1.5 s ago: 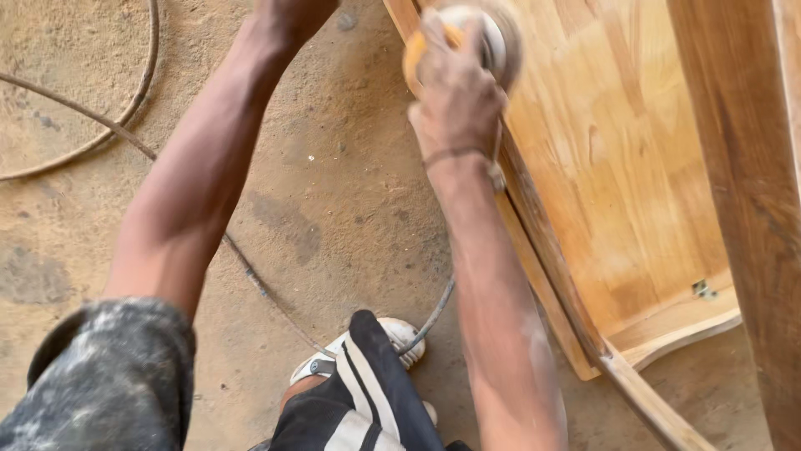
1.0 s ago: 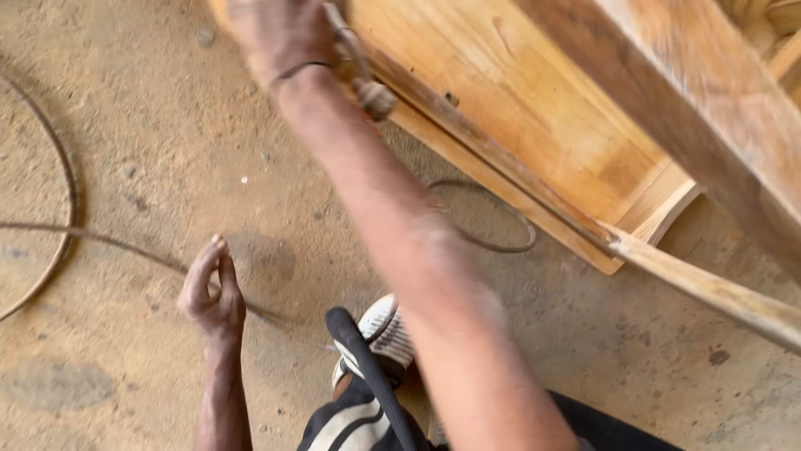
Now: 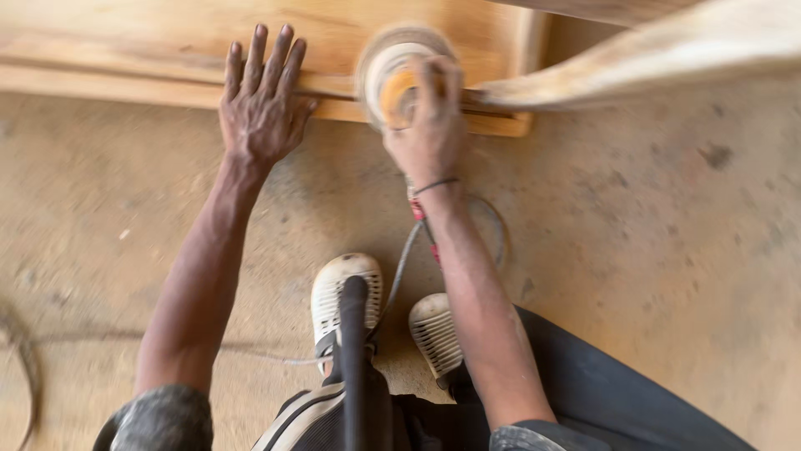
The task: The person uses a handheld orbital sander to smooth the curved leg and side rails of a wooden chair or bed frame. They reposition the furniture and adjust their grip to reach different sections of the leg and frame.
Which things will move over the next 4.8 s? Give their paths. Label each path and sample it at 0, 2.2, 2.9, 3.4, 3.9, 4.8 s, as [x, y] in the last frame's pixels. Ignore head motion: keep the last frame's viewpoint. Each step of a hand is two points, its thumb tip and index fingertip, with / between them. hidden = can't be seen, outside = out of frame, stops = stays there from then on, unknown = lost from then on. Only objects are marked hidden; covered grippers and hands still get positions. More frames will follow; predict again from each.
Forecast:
orbital sander with orange grip: [407, 90] [118, 45] [477, 47] outside [30, 17] [482, 175]
right hand: [398, 112]/[413, 58] [150, 66]/[87, 4] [456, 17]/outside outside [4, 8]/outside [487, 204]/[501, 142]

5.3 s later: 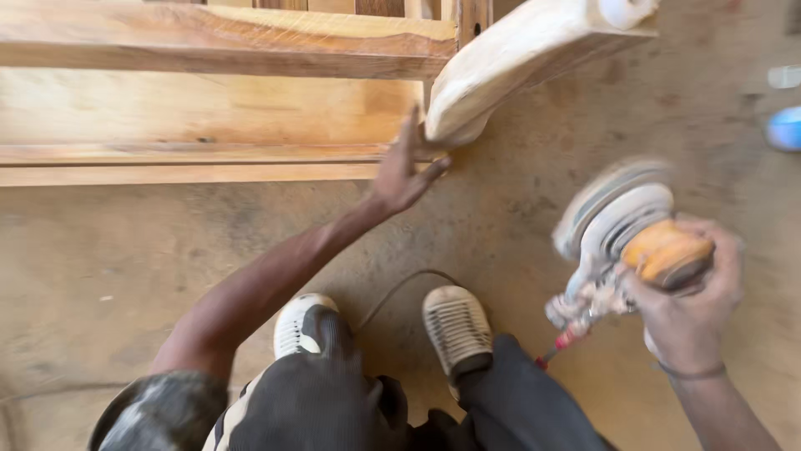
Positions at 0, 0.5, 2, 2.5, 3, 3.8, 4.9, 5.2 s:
orbital sander with orange grip: [628, 244] [452, 183] [481, 140] [482, 140] [497, 129] [577, 34] [545, 44] [545, 51]
left hand: [447, 162]/[410, 107] [491, 194]/[430, 91] [614, 24]/outside outside outside outside outside outside
right hand: [617, 262]/[675, 225] [463, 192]/[467, 156] [480, 123]/[492, 102] [487, 133]/[505, 107] [516, 121]/[516, 90] outside [612, 2]/outside [612, 3]/outside

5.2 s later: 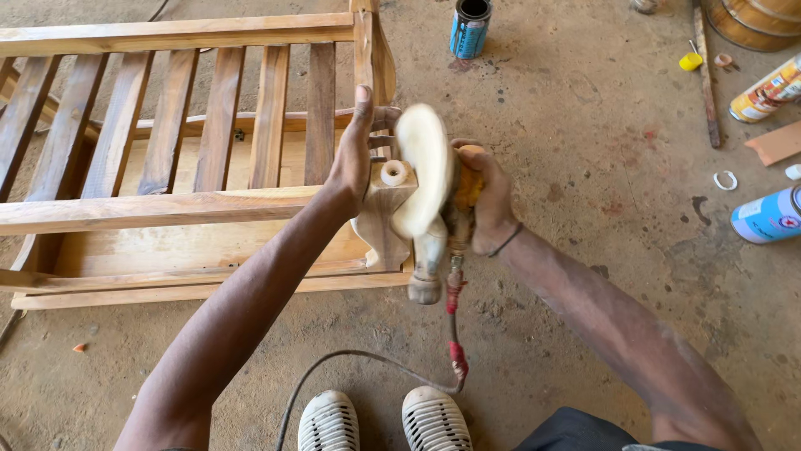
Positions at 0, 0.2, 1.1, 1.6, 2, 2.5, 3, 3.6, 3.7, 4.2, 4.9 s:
orbital sander with orange grip: [438, 185] [437, 189] [439, 178] [437, 180] [434, 186] [396, 248] [387, 239] [390, 252] [385, 251] [380, 240] [400, 251]
left hand: [359, 92]/[403, 118] [361, 94]/[400, 116] [346, 100]/[358, 102] [337, 101]/[349, 98] [333, 105]/[338, 98] [283, 111]/[329, 101] [277, 120]/[329, 115] [281, 123]/[331, 125] [289, 130]/[324, 122] [276, 129]/[326, 120] [281, 140]/[325, 126]
right hand: [470, 154]/[443, 151] [469, 156]/[443, 155] [457, 139]/[436, 136] [452, 140]/[432, 139] [457, 151]/[439, 153] [402, 234]/[413, 222] [394, 238]/[402, 213] [391, 251]/[406, 228] [390, 251]/[403, 228] [391, 244]/[402, 222] [396, 246]/[412, 232]

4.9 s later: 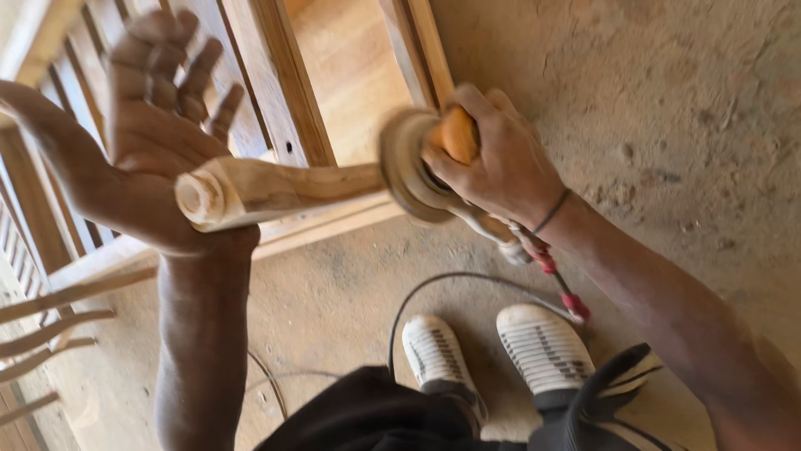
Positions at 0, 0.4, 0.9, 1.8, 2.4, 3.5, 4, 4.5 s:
orbital sander with orange grip: [428, 160] [411, 163] [406, 180] [384, 177] [402, 208] [404, 169] [417, 164] [407, 166]
left hand: [43, 157]/[138, 60] [49, 152]/[164, 68] [78, 150]/[150, 51] [29, 115]/[48, 29] [166, 125]/[142, 72] [202, 144]/[161, 95] [189, 127]/[162, 84] [227, 149]/[174, 95]
right hand: [418, 155]/[439, 122] [415, 171]/[433, 124] [417, 180]/[433, 141] [398, 188]/[418, 140] [413, 216]/[432, 173] [416, 160]/[434, 128] [425, 149]/[443, 124] [419, 159]/[434, 123]

